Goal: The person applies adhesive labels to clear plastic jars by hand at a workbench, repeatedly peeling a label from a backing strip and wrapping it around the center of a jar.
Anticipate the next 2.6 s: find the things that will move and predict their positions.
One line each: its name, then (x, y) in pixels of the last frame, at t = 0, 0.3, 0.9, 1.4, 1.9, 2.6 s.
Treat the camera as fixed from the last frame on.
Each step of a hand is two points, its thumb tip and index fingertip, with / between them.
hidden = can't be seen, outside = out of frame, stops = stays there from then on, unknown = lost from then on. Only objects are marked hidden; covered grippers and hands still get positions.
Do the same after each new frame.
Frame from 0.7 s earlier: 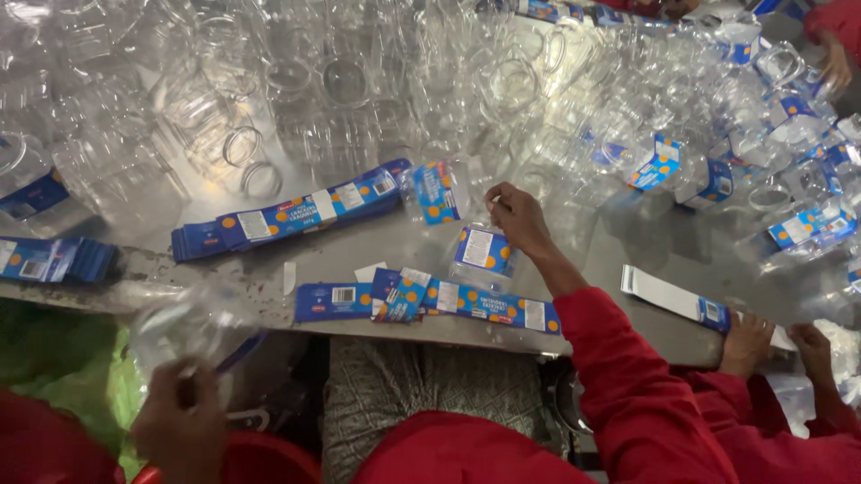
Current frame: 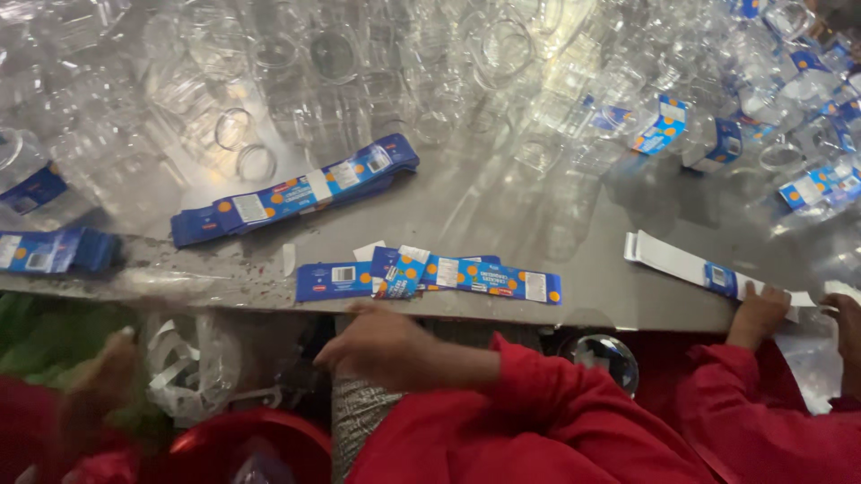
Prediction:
blue printed label with white backing: (482, 277) (482, 277) (455, 291) (453, 291) (497, 249) (486, 352)
left hand: (151, 426)/(129, 407) (190, 397)/(159, 375) (454, 317)/(460, 283) (462, 309)/(462, 295) (466, 253)/(472, 262) (489, 332)/(488, 318)
right hand: (346, 371)/(326, 364) (508, 275)/(523, 249) (475, 330)/(495, 277) (530, 316)/(540, 288) (520, 321)/(524, 292) (498, 324)/(499, 306)

